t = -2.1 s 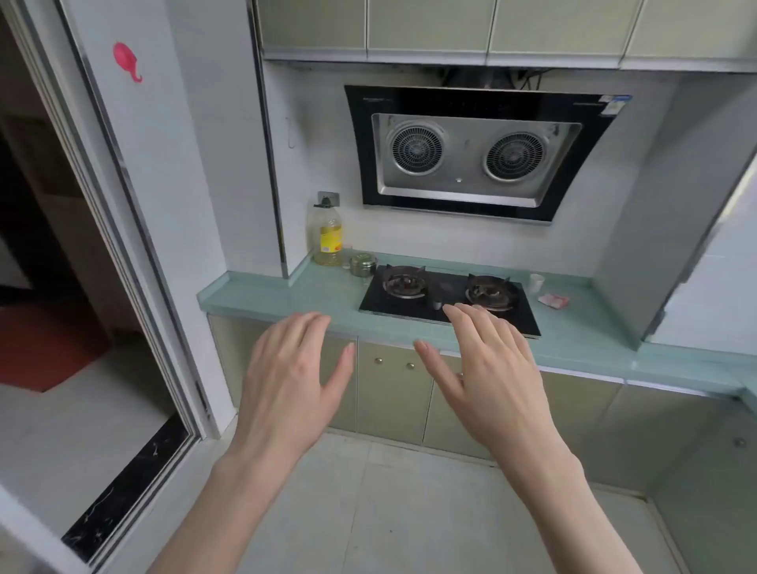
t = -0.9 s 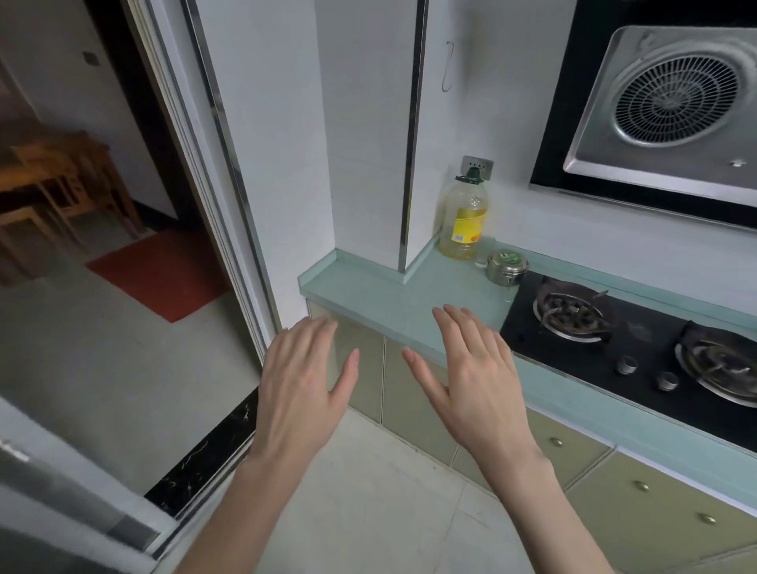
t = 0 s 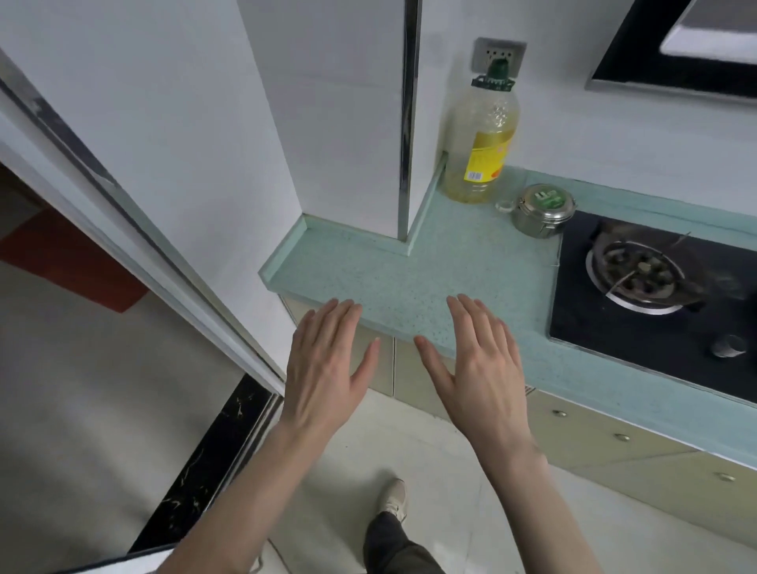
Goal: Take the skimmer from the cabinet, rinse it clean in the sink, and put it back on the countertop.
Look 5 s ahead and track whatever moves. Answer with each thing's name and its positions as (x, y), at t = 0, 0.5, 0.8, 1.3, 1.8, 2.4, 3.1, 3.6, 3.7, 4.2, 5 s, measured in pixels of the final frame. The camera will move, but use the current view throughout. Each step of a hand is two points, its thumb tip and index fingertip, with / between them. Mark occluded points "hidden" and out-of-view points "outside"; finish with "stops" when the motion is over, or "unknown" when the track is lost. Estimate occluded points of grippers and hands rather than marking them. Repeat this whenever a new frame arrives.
olive cabinet door (left-hinged): (361, 346) (361, 346) (361, 346) (361, 346) (350, 347) (337, 349) (305, 363) (296, 360) (296, 360) (285, 366) (267, 370)
olive cabinet door (right-hinged): (423, 385) (423, 385) (423, 385) (423, 385) (478, 400) (475, 404) (490, 449) (508, 462) (515, 465) (522, 466) (571, 512)
left hand: (369, 337)/(353, 306) (371, 321)/(361, 302) (365, 329)/(357, 317) (360, 339)/(369, 332) (380, 338)/(385, 329) (366, 359)/(362, 367) (307, 396)/(301, 410) (264, 419)/(257, 399) (267, 431)/(253, 393) (253, 425)/(225, 385) (314, 403)/(313, 382)
right hand: (426, 337)/(457, 304) (417, 334)/(443, 318) (406, 354)/(428, 344) (415, 356)/(417, 351) (410, 351)/(413, 342) (406, 365)/(408, 374) (446, 484)/(454, 486) (490, 529)/(507, 524) (487, 533)/(523, 526) (492, 533)/(544, 525) (394, 432)/(423, 418)

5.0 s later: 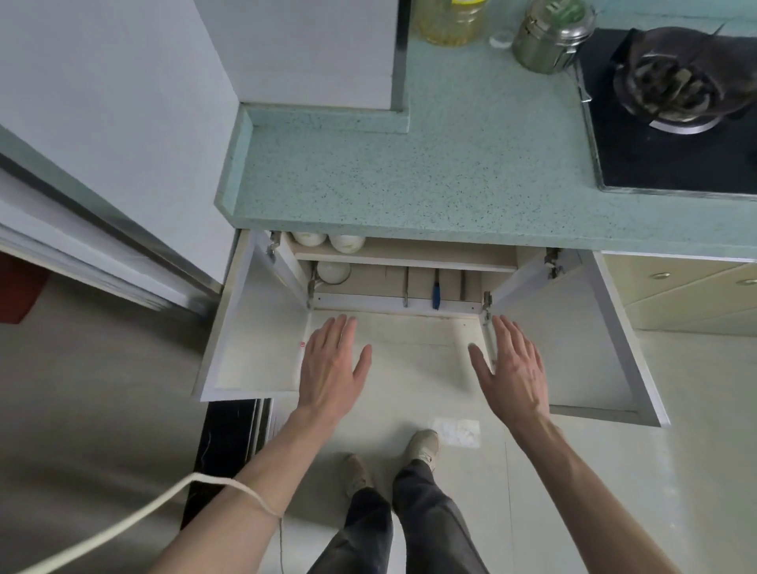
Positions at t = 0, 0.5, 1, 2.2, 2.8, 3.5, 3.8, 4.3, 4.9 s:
long-handled metal skimmer: (406, 284) (406, 284) (406, 284) (404, 278) (385, 306) (367, 296) (452, 267) outside outside
left hand: (365, 346)/(350, 323) (404, 301)/(392, 287) (396, 306)/(387, 293) (387, 308)/(383, 302) (392, 328)/(399, 331) (399, 320)/(404, 323) (476, 312)/(483, 317) outside outside
right hand: (475, 347)/(498, 320) (444, 304)/(463, 287) (417, 303)/(432, 291) (412, 299)/(407, 300) (415, 352)/(407, 357) (445, 364)/(444, 388) (521, 388)/(510, 418) outside outside

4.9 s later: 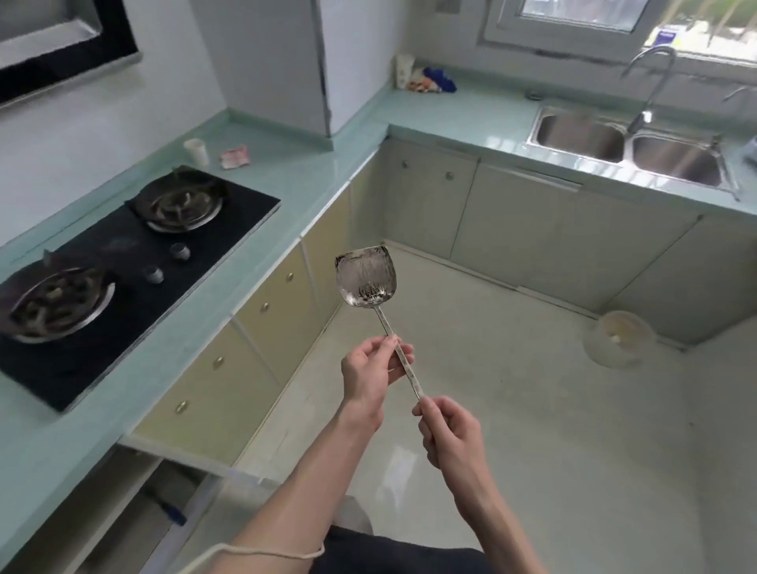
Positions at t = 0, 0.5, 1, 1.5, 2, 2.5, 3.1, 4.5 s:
long-handled metal skimmer: (383, 320) (495, 217) (556, 144) (601, 106) (626, 85) (615, 84) (613, 91) (621, 97)
left hand: (394, 340)/(399, 345) (493, 247)/(496, 254) (550, 179)/(553, 185) (592, 139)/(593, 146) (615, 115)/(616, 120) (610, 112)/(610, 119) (610, 117)/(611, 120) (621, 116)/(621, 120)
right hand: (422, 402)/(415, 421) (509, 284)/(500, 298) (554, 206)/(545, 214) (601, 156)/(594, 162) (626, 125)/(619, 132) (616, 115)/(609, 120) (617, 111)/(609, 122) (642, 111)/(634, 123)

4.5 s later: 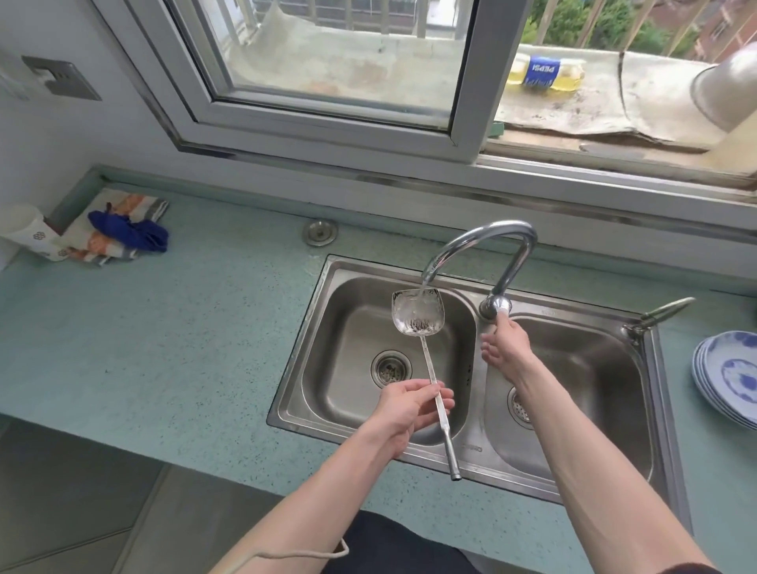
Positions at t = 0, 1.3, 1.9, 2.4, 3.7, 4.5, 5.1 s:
long-handled metal skimmer: (428, 359) (445, 340) (440, 337) (444, 338) (443, 340) stops
left hand: (438, 391)/(442, 390) (428, 323)/(429, 325) (412, 314)/(413, 319) (398, 297)/(396, 319) (428, 354)/(441, 314) (403, 336)/(424, 298) (416, 362)/(423, 322)
right hand: (500, 310)/(489, 326) (496, 394)/(501, 428) (492, 385)/(495, 421) (510, 371)/(521, 412) (494, 365)/(504, 394) (495, 375)/(502, 407) (496, 368)/(504, 396)

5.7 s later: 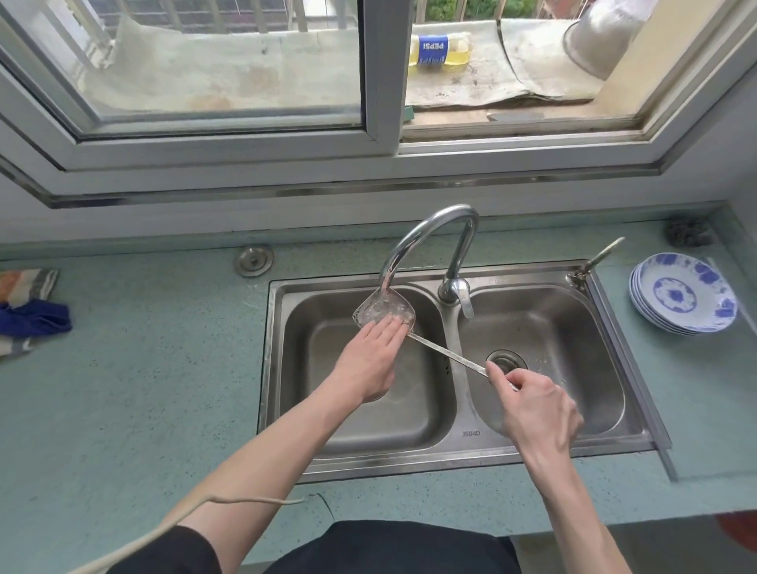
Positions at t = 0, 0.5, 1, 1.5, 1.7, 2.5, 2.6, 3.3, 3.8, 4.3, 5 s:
long-handled metal skimmer: (421, 340) (423, 332) (414, 338) (410, 335) (413, 337) (411, 337) (411, 338) (406, 341) (406, 336) (409, 338) (414, 320)
left hand: (392, 364)/(401, 321) (398, 360)/(402, 310) (395, 359)/(395, 308) (394, 357)/(389, 309) (372, 364)/(378, 319) (388, 361)/(389, 314) (375, 353)/(380, 306) (380, 357)/(376, 304) (391, 353)/(382, 302) (367, 319)/(362, 305) (380, 309)/(381, 309)
right hand: (491, 362)/(502, 385) (491, 355)/(505, 382) (480, 356)/(493, 381) (474, 354)/(488, 373) (480, 355)/(494, 376) (472, 353)/(486, 373) (475, 353)/(488, 374) (470, 355)/(481, 376) (470, 352)/(481, 375) (475, 357)/(487, 385) (477, 346)/(490, 378)

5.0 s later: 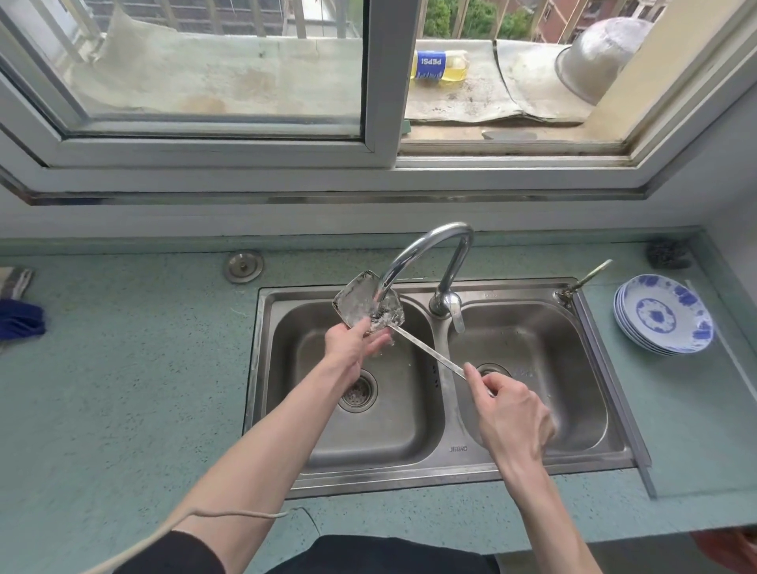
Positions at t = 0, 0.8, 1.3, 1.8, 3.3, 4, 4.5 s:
long-handled metal skimmer: (407, 335) (386, 313) (375, 312) (358, 297) (348, 287) (325, 301) (311, 310)
left hand: (372, 321)/(373, 321) (372, 298)/(382, 299) (369, 294)/(374, 297) (377, 303)/(387, 307) (365, 294)/(371, 296) (351, 303)/(344, 307) (369, 311)/(368, 316)
right hand: (470, 364)/(481, 396) (447, 347)/(456, 383) (430, 355)/(440, 390) (417, 332)/(430, 363) (409, 320)/(410, 347) (408, 314)/(420, 318) (409, 302)/(402, 311)

